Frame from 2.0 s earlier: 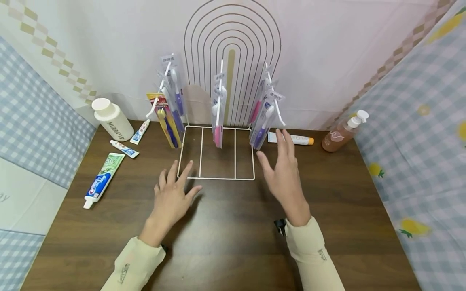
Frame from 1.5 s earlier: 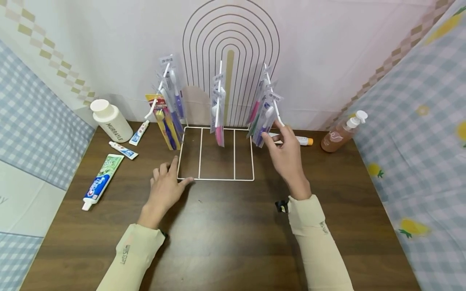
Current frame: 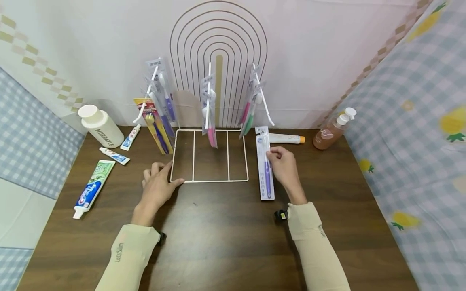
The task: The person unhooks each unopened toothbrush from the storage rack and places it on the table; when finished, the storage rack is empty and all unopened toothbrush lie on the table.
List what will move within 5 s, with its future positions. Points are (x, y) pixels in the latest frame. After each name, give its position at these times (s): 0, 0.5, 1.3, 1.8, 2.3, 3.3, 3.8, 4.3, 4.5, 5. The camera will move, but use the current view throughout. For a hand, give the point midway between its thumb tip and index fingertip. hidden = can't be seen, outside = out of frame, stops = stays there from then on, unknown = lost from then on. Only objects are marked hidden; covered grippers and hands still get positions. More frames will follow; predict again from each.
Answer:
purple toothbrush in white pack: (265, 164) (259, 178) (258, 181) stops
green toothbrush in white pack: (250, 116) (250, 116) (250, 116) (250, 116) (250, 116) (251, 111) (262, 112) (271, 130) (272, 147) (270, 173)
right hand: (268, 152) (261, 166) (261, 170) (261, 170) (263, 160) (254, 112) (266, 113) (274, 126) (275, 137) (271, 162)

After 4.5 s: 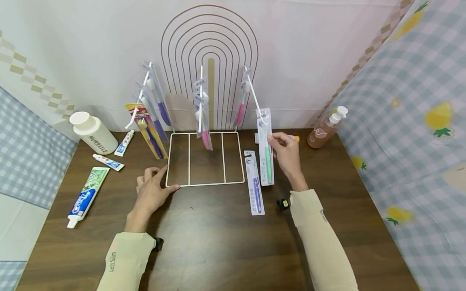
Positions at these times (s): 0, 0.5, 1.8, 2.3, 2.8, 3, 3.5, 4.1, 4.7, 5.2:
green toothbrush in white pack: (266, 148) (266, 174) (268, 180) stops
pink toothbrush in white pack: (242, 103) (242, 103) (242, 103) (242, 103) (242, 103) (242, 102) (244, 100) (258, 105) (275, 142) (279, 169)
right hand: (270, 138) (266, 163) (268, 169) (265, 143) (247, 102) (244, 101) (243, 100) (258, 108) (276, 138) (278, 161)

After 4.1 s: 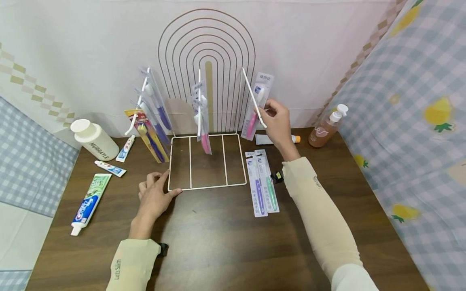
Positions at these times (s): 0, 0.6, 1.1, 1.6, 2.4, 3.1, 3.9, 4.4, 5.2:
pink toothbrush in white pack: (257, 107) (275, 143) (280, 169) (278, 178) (279, 181) (279, 181) (282, 185) stops
pink toothbrush in white pack: (204, 127) (204, 127) (204, 127) (204, 127) (204, 127) (204, 127) (204, 128) (209, 125) (250, 151)
right hand: (258, 109) (276, 138) (279, 161) (276, 168) (279, 169) (279, 169) (210, 133) (210, 131) (252, 150)

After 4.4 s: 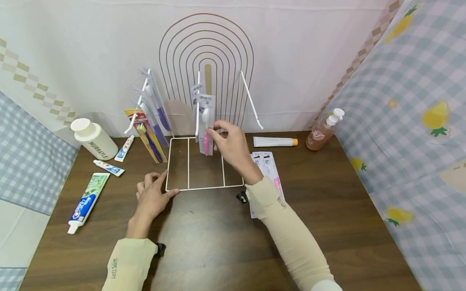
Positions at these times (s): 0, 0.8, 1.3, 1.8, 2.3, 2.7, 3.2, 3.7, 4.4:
pink toothbrush in white pack: (207, 125) (246, 152) (284, 165) (288, 178) (289, 180) (289, 182) (293, 189) stops
right hand: (209, 132) (250, 151) (282, 159) (285, 171) (286, 173) (288, 174) (287, 169) (239, 135) (201, 115)

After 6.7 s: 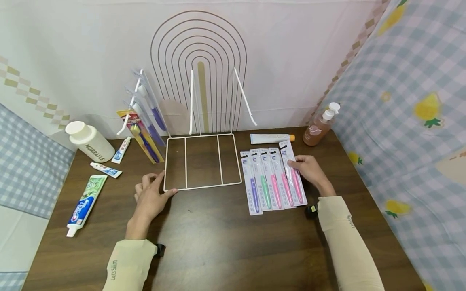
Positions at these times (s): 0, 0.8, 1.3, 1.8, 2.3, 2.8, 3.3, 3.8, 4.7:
blue toothbrush in yellow pack: (142, 137) (142, 137) (142, 137) (142, 137) (142, 137) (143, 139) (161, 144) (173, 180) (155, 188)
left hand: (172, 179) (172, 180) (172, 179) (173, 179) (150, 158) (150, 148) (162, 157) (173, 185) (155, 189)
right hand: (290, 163) (292, 166) (286, 159) (239, 172) stops

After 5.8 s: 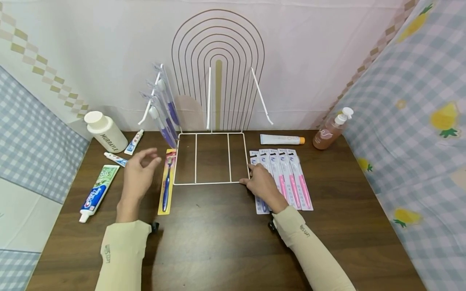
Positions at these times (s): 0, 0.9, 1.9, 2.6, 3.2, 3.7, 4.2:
purple toothbrush in white pack: (161, 124) (161, 126) (184, 142) (166, 184) (155, 180) stops
left hand: (160, 154) (162, 134) (183, 148) (167, 181) (155, 177) (155, 178) (154, 181)

